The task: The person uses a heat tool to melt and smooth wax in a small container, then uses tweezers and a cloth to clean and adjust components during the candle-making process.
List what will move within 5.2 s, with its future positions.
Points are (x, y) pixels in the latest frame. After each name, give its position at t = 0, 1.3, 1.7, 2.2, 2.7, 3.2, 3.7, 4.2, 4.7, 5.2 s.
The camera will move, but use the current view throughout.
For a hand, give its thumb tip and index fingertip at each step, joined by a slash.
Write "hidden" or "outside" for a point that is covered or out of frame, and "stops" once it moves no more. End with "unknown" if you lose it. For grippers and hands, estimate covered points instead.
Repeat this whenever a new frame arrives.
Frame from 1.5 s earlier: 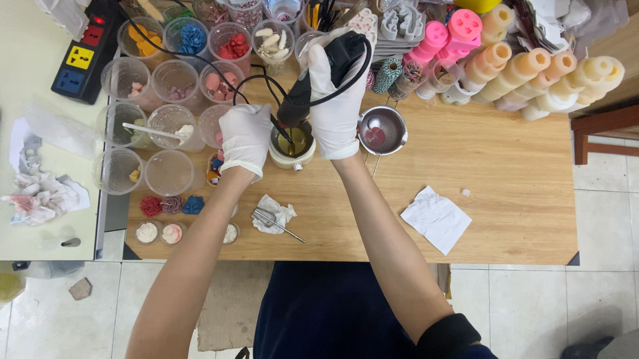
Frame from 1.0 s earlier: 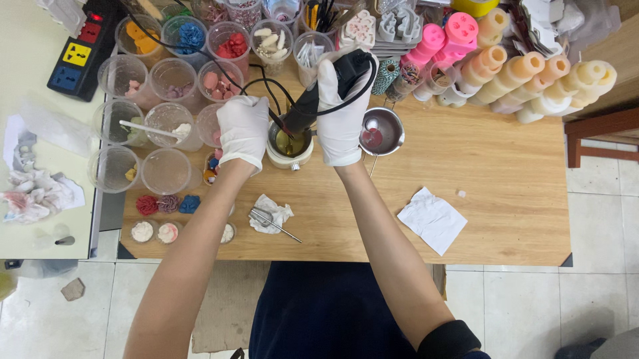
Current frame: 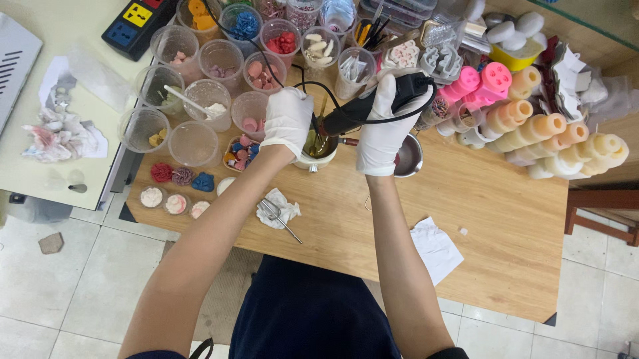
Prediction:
black heat gun with red nozzle: (369, 106) (394, 115) (377, 127) (384, 116) (391, 120) (400, 121) (406, 122) (403, 120) (409, 120) (408, 116)
left hand: (311, 96)/(306, 103) (338, 93)/(339, 86) (321, 88)/(322, 78) (319, 85)/(322, 78) (319, 96)/(317, 90) (314, 109)/(302, 109) (303, 125)/(296, 122) (299, 125)/(294, 124) (310, 114)/(307, 118) (307, 115)/(305, 119)
right hand: (386, 79)/(405, 73) (379, 122)/(404, 115) (409, 106)/(421, 104) (412, 95)/(416, 99) (427, 99)/(429, 103) (429, 100)/(435, 102) (432, 101)/(438, 105) (428, 96)/(434, 99) stops

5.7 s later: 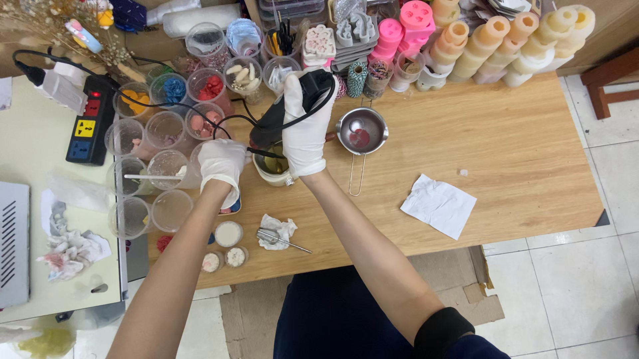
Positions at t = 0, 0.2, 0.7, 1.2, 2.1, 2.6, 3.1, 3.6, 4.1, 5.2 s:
black heat gun with red nozzle: (284, 112) (282, 113) (287, 109) (288, 111) (295, 118) (296, 119) (299, 121) (299, 121) (301, 122) (311, 115)
left hand: (244, 155)/(238, 152) (241, 145)/(241, 155) (244, 144)/(245, 149) (246, 144)/(248, 146) (242, 141)/(244, 144) (246, 141)/(247, 140) (246, 143)/(245, 141) (245, 143)/(247, 142) stops
right hand: (291, 80)/(299, 79) (290, 82)/(298, 80) (296, 78)/(305, 78) (297, 80)/(310, 77) (295, 93)/(311, 90) (304, 95)/(322, 91) (308, 96)/(324, 94) (310, 97)/(322, 96) (316, 96)/(326, 98) (325, 87)/(336, 88)

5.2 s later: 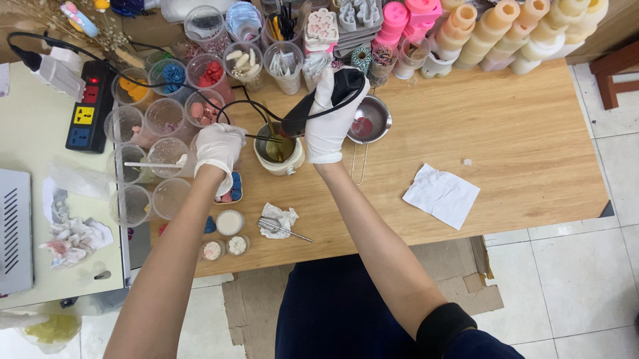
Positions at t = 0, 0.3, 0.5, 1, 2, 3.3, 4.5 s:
black heat gun with red nozzle: (313, 104) (307, 109) (301, 110) (299, 111) (298, 113) (298, 114) (312, 108)
right hand: (327, 74)/(339, 74) (322, 79)/(333, 78) (318, 79)/(327, 79) (315, 81)/(325, 80) (312, 84)/(323, 86) (312, 84)/(324, 87) (330, 77)/(340, 78)

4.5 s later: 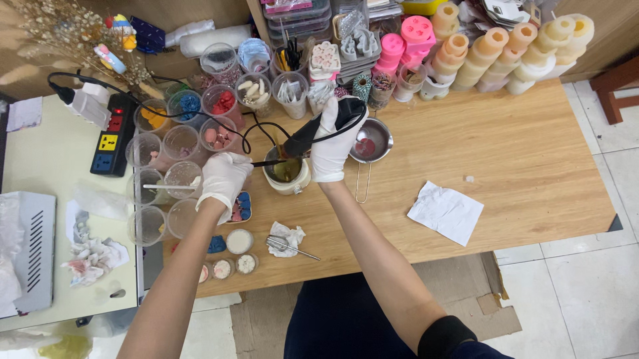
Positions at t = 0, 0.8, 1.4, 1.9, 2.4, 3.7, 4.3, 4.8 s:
black heat gun with red nozzle: (316, 130) (293, 136) (289, 134) (296, 133) (308, 130) (325, 137) (346, 182) (345, 142)
left hand: (250, 165)/(248, 160) (252, 164)/(251, 164) (254, 162)/(252, 164) (254, 162)/(252, 162) (255, 164)/(256, 159) (253, 175)/(256, 169) (253, 179)/(254, 173) (253, 182)/(255, 174)
right hand: (331, 102)/(341, 102) (306, 106)/(313, 106) (299, 107)/(306, 108) (301, 106)/(311, 107) (315, 104)/(325, 103) (300, 124)/(321, 107) (316, 160)/(341, 145) (347, 92)/(375, 84)

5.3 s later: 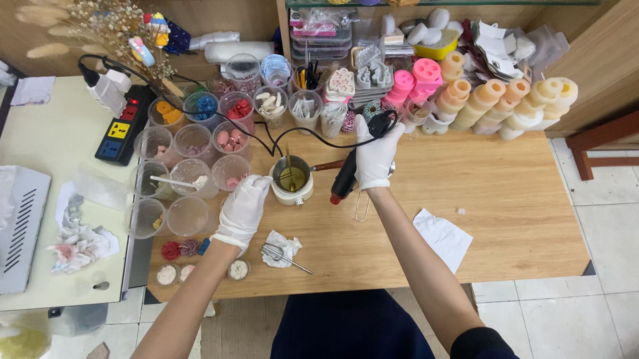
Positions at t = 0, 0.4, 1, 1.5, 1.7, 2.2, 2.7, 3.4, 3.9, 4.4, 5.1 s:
black heat gun with red nozzle: (355, 160) (361, 169) (363, 192) (340, 223) (345, 264) (359, 237) (372, 236) (391, 244) stops
black tweezers: (277, 177) (272, 182) (266, 191) (255, 177) (263, 172) (271, 169) (268, 170) (292, 167) (322, 171) (336, 188) (357, 213)
white paper tissue sheet: (444, 238) (444, 238) (444, 238) (444, 238) (444, 238) (444, 238) (444, 238) (457, 234) (327, 193) (351, 197) (474, 182)
left hand: (265, 189)/(269, 181) (260, 194)/(263, 184) (249, 200)/(250, 197) (234, 193)/(235, 189) (245, 176)/(246, 175) (253, 170)/(254, 170) (253, 169)/(251, 171) (279, 175)/(282, 168) (301, 200)/(298, 196) (340, 224)/(338, 220) (342, 249)/(341, 242)
right hand: (359, 118)/(378, 120) (355, 128)/(378, 135) (354, 150)/(375, 152) (316, 227)/(330, 212) (302, 269)/(306, 246) (318, 238)/(321, 226) (326, 244)/(326, 234) (457, 236)/(463, 235) (331, 194)/(328, 184) (352, 203)/(355, 189) (471, 181)/(470, 175)

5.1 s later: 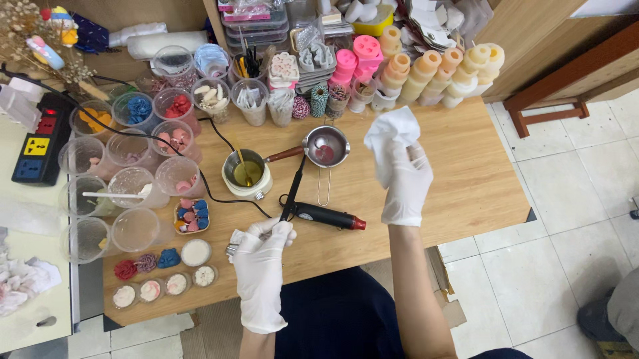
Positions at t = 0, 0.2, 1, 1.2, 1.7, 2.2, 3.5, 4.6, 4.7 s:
black tweezers: (294, 189) (303, 183) (328, 172) (326, 200) (313, 226) (312, 246) (307, 241) (283, 213) (285, 216)
white paper tissue sheet: (391, 138) (332, 172) (319, 184) (352, 157) (335, 193) (309, 225) (317, 186) (310, 263) (312, 261)
left hand: (284, 227)/(283, 221) (294, 224)/(291, 218) (304, 217)/(303, 214) (305, 230)/(305, 225) (279, 224)/(282, 217) (293, 208)/(297, 209) (308, 250)/(310, 235) (287, 222)/(292, 206) (291, 224)/(294, 206)
right hand: (393, 140)/(392, 135) (339, 173)/(333, 167) (318, 192)/(318, 187) (358, 156)/(356, 149) (344, 194)/(342, 189) (304, 219)/(304, 224) (333, 179)/(324, 182) (308, 243)/(309, 250) (310, 242)/(313, 252)

